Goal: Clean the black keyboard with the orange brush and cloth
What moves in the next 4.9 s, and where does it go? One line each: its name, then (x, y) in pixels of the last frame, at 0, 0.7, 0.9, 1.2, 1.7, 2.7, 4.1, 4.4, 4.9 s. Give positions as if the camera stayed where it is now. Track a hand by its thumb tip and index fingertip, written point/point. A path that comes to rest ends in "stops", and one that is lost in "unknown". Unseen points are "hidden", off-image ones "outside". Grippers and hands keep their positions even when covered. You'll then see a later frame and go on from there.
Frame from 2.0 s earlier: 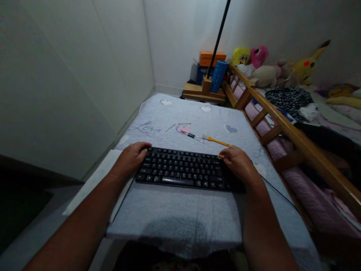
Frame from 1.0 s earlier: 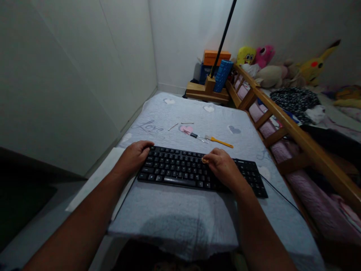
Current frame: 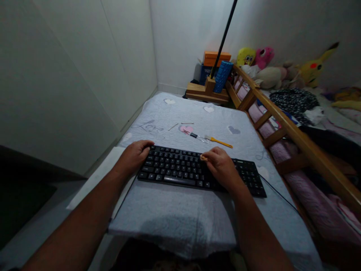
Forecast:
small orange cloth: (204, 158) (192, 156) (183, 156) (182, 158) (198, 160) (220, 160) (183, 160) (177, 162) (182, 162)
right hand: (207, 159)/(201, 159) (195, 157)/(190, 157) (186, 156)/(181, 157) (184, 157)/(180, 159) (201, 159)/(196, 161) (222, 161)/(217, 161) (186, 161)/(181, 161) (179, 162)/(175, 164) (185, 163)/(180, 164)

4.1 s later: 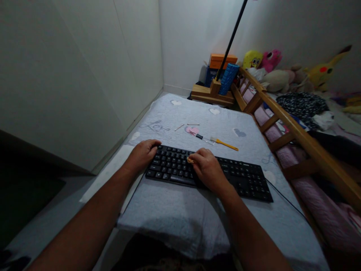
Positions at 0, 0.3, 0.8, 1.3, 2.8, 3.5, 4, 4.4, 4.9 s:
small orange cloth: (190, 160) (184, 162) (188, 162) (198, 164) (201, 164) (221, 170) (222, 170) (219, 168) (231, 173)
right hand: (192, 161)/(187, 161) (186, 162)/(182, 164) (192, 163)/(187, 164) (200, 165)/(195, 166) (204, 164)/(199, 165) (222, 169)/(219, 172) (223, 169)/(221, 172) (221, 169)/(218, 171) (234, 174)/(231, 176)

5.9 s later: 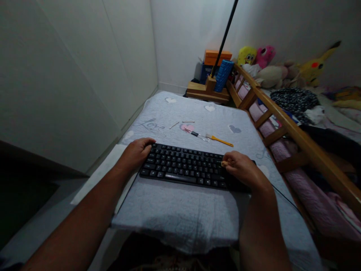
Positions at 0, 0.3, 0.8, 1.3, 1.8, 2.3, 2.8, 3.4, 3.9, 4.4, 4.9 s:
small orange cloth: (225, 163) (220, 161) (222, 172) (218, 158) (220, 169) (220, 158) (209, 157) (207, 159) (189, 154) (183, 155) (199, 158)
right hand: (226, 164)/(223, 165) (220, 160)/(218, 162) (222, 174)/(222, 176) (217, 158)/(215, 159) (218, 170)/(219, 173) (218, 159)/(216, 160) (209, 158)/(207, 159) (209, 159)/(204, 160) (192, 155)/(187, 155) (185, 155)/(181, 156) (202, 156)/(196, 158)

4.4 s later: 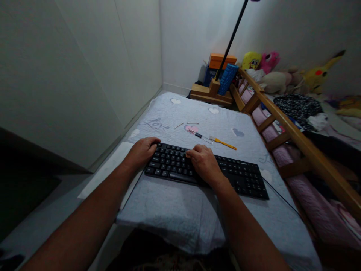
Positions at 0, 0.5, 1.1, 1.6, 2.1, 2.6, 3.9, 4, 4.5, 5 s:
small orange cloth: (188, 156) (203, 159) (216, 161) (210, 157) (214, 158) (185, 160) (197, 163) (200, 164) (188, 161) (201, 163)
right hand: (190, 156)/(186, 156) (206, 158)/(200, 159) (219, 161)/(214, 163) (214, 158)/(209, 158) (215, 160)/(211, 160) (188, 160)/(183, 162) (199, 163)/(195, 165) (202, 164)/(198, 166) (191, 161)/(187, 163) (204, 162)/(199, 165)

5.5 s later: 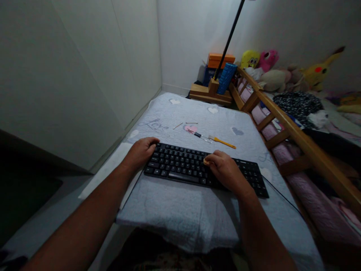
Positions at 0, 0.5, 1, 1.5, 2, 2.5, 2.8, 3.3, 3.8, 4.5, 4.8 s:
small orange cloth: (206, 162) (205, 163) (218, 166) (211, 164) (223, 166) (229, 166) (221, 166) (224, 163) (225, 173) (216, 169) (207, 168)
right hand: (209, 162)/(204, 164) (208, 163)/(202, 165) (219, 166)/(215, 167) (214, 164)/(209, 166) (224, 166)/(220, 167) (229, 165)/(226, 167) (223, 166)/(220, 167) (224, 164)/(221, 165) (225, 174)/(223, 177) (217, 169)/(214, 172) (209, 168)/(205, 171)

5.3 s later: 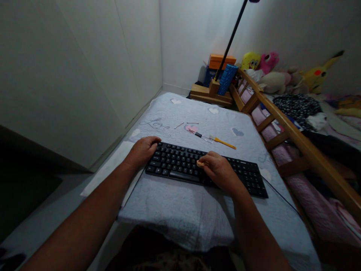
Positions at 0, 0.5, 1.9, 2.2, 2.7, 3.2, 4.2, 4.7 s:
small orange cloth: (200, 163) (182, 164) (199, 168) (184, 165) (195, 166) (202, 166) (190, 167) (186, 167)
right hand: (201, 164)/(197, 166) (184, 164)/(180, 165) (200, 168)/(196, 170) (188, 165)/(182, 166) (199, 168)/(193, 169) (204, 166)/(200, 169) (195, 167)/(188, 170) (189, 169)/(185, 170)

